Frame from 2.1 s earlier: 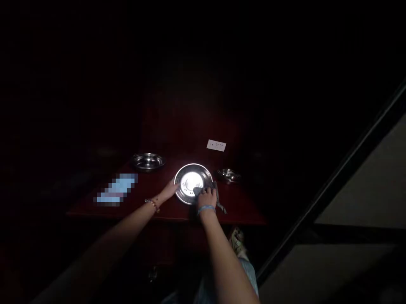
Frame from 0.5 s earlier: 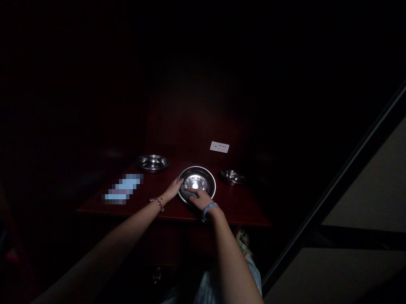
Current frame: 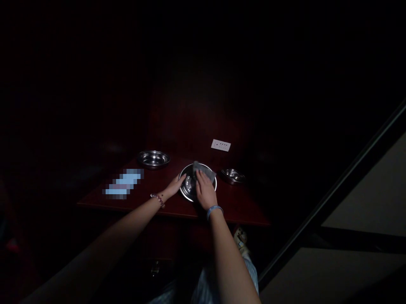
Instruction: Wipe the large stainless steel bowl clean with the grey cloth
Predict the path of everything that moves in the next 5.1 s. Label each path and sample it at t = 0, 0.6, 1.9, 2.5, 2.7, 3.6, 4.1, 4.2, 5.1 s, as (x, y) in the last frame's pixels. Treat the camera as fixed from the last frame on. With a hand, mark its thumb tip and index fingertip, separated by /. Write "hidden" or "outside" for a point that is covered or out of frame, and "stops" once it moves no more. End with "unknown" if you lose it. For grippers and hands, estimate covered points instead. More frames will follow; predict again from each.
grey cloth: (204, 172) (197, 182) (186, 191) (195, 193) (201, 189) (191, 193) (197, 190) (204, 185) (196, 188)
left hand: (187, 173)/(189, 172) (189, 174)/(190, 173) (183, 174)/(185, 173) (182, 177)/(186, 170) (183, 176)/(187, 170) (188, 180)/(186, 168) (186, 181)/(188, 170) (185, 180)/(188, 171) (192, 184)/(192, 173)
right hand: (198, 184)/(196, 171) (185, 190)/(187, 180) (182, 205)/(181, 189) (199, 197)/(195, 193) (200, 200)/(194, 193) (190, 203)/(185, 188) (198, 197)/(192, 195) (201, 196)/(199, 191) (181, 201)/(188, 189)

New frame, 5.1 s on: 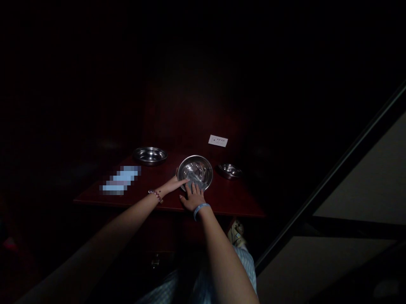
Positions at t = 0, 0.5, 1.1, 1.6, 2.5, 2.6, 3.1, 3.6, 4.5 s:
grey cloth: (193, 182) (186, 180) (186, 186) stops
right hand: (179, 195)/(186, 183) (180, 186)/(180, 183) (193, 184)/(194, 183) (192, 184)/(194, 183) (192, 187)/(192, 184) stops

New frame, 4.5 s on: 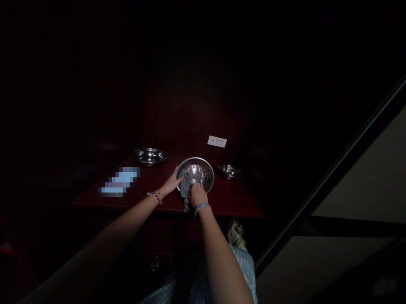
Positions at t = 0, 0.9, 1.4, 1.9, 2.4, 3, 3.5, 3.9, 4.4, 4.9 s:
right hand: (191, 189)/(191, 187) (194, 189)/(192, 186) (191, 189)/(191, 186) (189, 191)/(191, 187) (194, 190)/(191, 186) (192, 189)/(191, 187) (189, 191)/(191, 187) (190, 191)/(191, 186) (201, 184)/(201, 184) (207, 184)/(206, 187)

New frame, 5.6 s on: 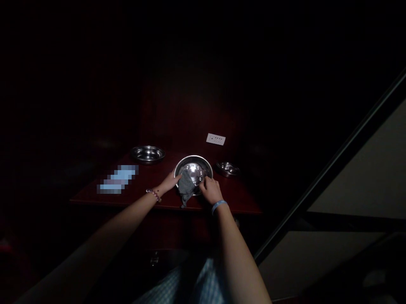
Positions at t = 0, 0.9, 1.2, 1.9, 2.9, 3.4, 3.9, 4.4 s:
grey cloth: (186, 186) (186, 187) (186, 187) (186, 187) (185, 186) (183, 187) (204, 184) (198, 187)
right hand: (200, 181)/(200, 184) (196, 177)/(195, 180) (196, 179)/(195, 180) (205, 178)/(203, 180) (182, 186)/(185, 175) (173, 194)/(178, 182) (196, 195)/(197, 184) (188, 195)/(190, 184)

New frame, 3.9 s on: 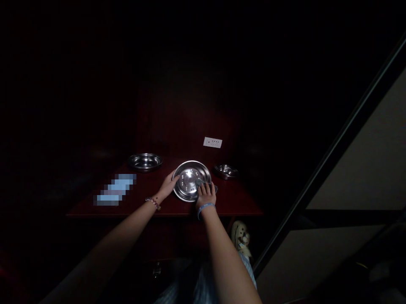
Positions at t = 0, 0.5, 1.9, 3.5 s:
grey cloth: (204, 187) (198, 191) (189, 189) (190, 191)
left hand: (180, 174)/(182, 169) (186, 181)/(186, 174) (182, 183)/(185, 179) (182, 182)/(184, 177)
right hand: (197, 199)/(197, 188) (188, 200)/(190, 188) (186, 203)/(183, 190) (178, 200)/(182, 188)

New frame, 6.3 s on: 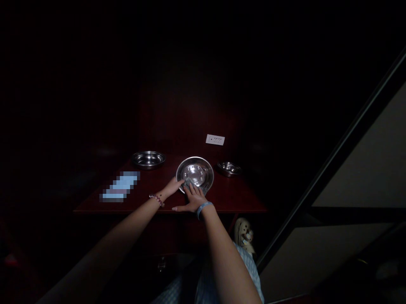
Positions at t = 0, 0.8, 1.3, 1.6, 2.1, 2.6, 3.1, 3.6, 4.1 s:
grey cloth: (192, 187) (191, 186) (191, 186) (191, 186) (191, 186) (191, 186) (191, 186) (197, 186) (205, 188)

